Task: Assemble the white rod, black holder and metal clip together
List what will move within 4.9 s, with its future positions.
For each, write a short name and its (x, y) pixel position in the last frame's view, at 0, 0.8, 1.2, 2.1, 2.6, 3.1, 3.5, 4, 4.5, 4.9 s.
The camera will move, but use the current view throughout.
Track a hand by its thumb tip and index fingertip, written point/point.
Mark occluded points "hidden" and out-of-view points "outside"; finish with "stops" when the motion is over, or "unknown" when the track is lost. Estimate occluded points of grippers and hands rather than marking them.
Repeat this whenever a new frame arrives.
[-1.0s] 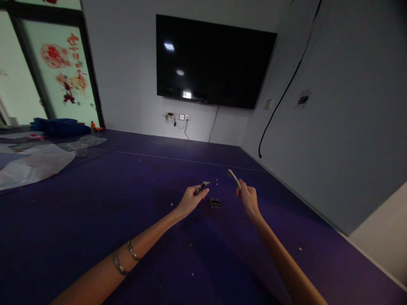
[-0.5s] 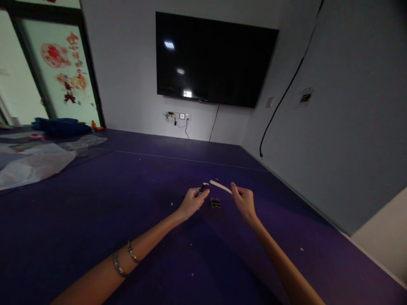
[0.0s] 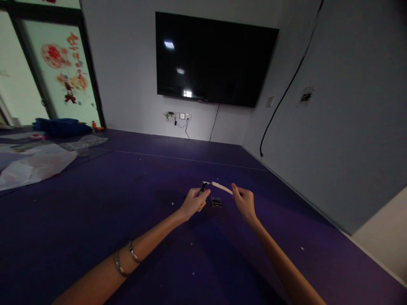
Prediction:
white toothbrush: (232, 192) (230, 194) (230, 195) (224, 187) (207, 214) (208, 213) (209, 212) (210, 211) (206, 216) (205, 218)
black and silver razor handle: (202, 191) (208, 195) (208, 196) (202, 192) (200, 193) (201, 194) (202, 194) (203, 193) (200, 194) (200, 194)
left hand: (212, 190)/(202, 198) (216, 200)/(203, 209) (214, 201)/(201, 210) (212, 192)/(202, 200) stops
right hand: (233, 185)/(235, 199) (231, 186)/(232, 200) (230, 187)/(231, 201) (221, 186)/(219, 190) (209, 213)/(205, 224) (209, 215)/(205, 226) (209, 216)/(205, 227) (210, 214)/(206, 226) (206, 215)/(204, 228) (205, 218)/(202, 230)

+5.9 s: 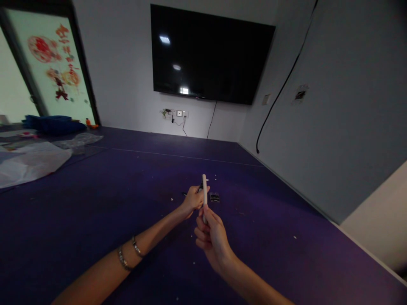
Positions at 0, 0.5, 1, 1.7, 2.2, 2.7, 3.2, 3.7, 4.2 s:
white toothbrush: (205, 203) (202, 213) (206, 209) (207, 206) (231, 171) (222, 189) (221, 194) (225, 191) (225, 186)
right hand: (205, 206)/(203, 218) (203, 213)/(200, 226) (207, 210)/(204, 222) (206, 207)/(203, 218) (230, 174)/(225, 175) (225, 188)/(226, 197) (224, 193)/(221, 198) (228, 192)/(226, 198) (228, 189)/(224, 188)

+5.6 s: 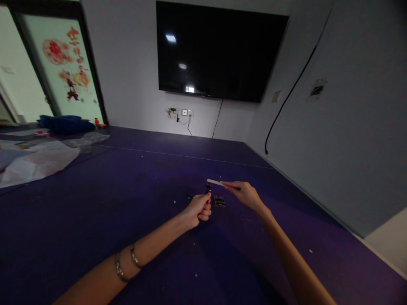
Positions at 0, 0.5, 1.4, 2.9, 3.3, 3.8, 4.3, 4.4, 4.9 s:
white toothbrush: (224, 185) (230, 187) (230, 187) (236, 175) (223, 205) (220, 219) (222, 227) (224, 223) (238, 207)
black and silver razor handle: (207, 195) (210, 194) (207, 193) (205, 189) (202, 188) (205, 190) (206, 189) (206, 189) (196, 180)
left hand: (211, 193)/(209, 201) (214, 193)/(211, 201) (211, 193)/(209, 201) (213, 189)/(207, 197) (210, 186)/(206, 194) (213, 190)/(209, 197) (213, 189)/(209, 196) (214, 190)/(209, 197) (204, 178)/(198, 187)
right hand: (226, 187)/(221, 183) (232, 190)/(226, 184) (230, 190)/(225, 185) (234, 176)/(233, 176) (217, 190)/(214, 191) (214, 197)/(217, 203) (217, 202)/(215, 203) (217, 202)/(215, 203) (236, 190)/(229, 191)

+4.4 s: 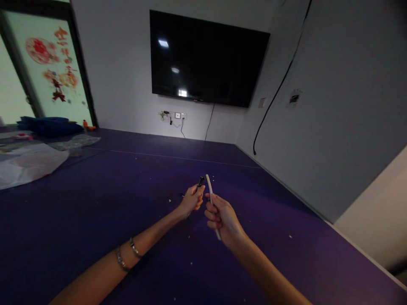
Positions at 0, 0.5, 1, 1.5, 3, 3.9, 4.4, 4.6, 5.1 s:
white toothbrush: (213, 207) (224, 194) (223, 199) (207, 215) stops
black and silver razor handle: (200, 186) (190, 178) (185, 173) (189, 176) (193, 182) (194, 184) (194, 185) (195, 189) (203, 193)
razor blade cartridge: (212, 197) (212, 197) (212, 197) (212, 197) (211, 196) (213, 186) (211, 185) (210, 181) (206, 178)
left hand: (206, 186)/(202, 193) (197, 176)/(192, 184) (192, 170)/(188, 178) (197, 174)/(192, 183) (199, 180)/(195, 188) (200, 183)/(195, 191) (199, 183)/(198, 191) (198, 185)/(201, 189) (207, 196)/(206, 196)
right hand: (209, 195)/(207, 197) (225, 184)/(219, 186) (220, 188)/(220, 195) (208, 205)/(210, 209) (214, 195)/(212, 196) (217, 188)/(212, 188) (217, 187)/(210, 183) (214, 184)/(209, 181) (212, 181)/(206, 179)

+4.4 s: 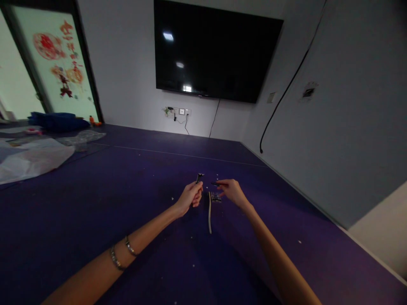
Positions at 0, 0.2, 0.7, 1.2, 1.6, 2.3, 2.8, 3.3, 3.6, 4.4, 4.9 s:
black and silver razor handle: (198, 184) (199, 188) (208, 193) (209, 193) (210, 193) (209, 194) (207, 192) (202, 186) (204, 188) (204, 208) (202, 208)
razor blade cartridge: (216, 184) (214, 181) (210, 178) (211, 178) (211, 179) (211, 179) (210, 177) (202, 169) (208, 168) (206, 196) (204, 195)
left hand: (203, 182)/(202, 190) (202, 184)/(205, 189) (212, 196)/(211, 196) (212, 196)/(212, 196) (213, 196)/(212, 196) (214, 196)/(212, 197) (213, 193)/(211, 192) (203, 179)/(205, 179) (205, 180)/(209, 180) (182, 193)/(186, 192) (184, 193)/(187, 194)
right hand: (221, 186)/(215, 182) (219, 183)/(214, 179) (217, 181)/(211, 178) (216, 181)/(210, 180) (217, 181)/(210, 181) (218, 182)/(211, 182) (216, 182)/(210, 177) (212, 186)/(210, 189) (201, 191)/(201, 197) (203, 204)/(207, 207) (200, 206)/(205, 206)

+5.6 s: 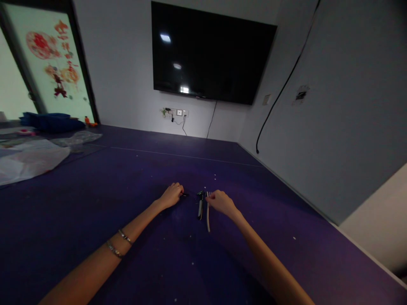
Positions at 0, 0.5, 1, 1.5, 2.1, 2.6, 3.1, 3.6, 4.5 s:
black razor cartridge: (186, 194) (187, 191) (200, 190) (204, 191) (215, 193) stops
left hand: (180, 193)/(183, 195) (182, 191)/(184, 192) (196, 193)/(198, 194) (200, 194)/(201, 194) (214, 201)/(214, 189) (213, 201)/(215, 191) (213, 201)/(215, 192) (212, 201)/(215, 193) (205, 206)/(201, 204)
right hand: (208, 199)/(210, 205) (215, 192)/(215, 198) (209, 193)/(206, 191) (208, 195)/(206, 195) (220, 192)/(217, 192) (219, 195)/(215, 194) (220, 195)/(215, 195) (219, 195)/(214, 195) (225, 195)/(222, 192)

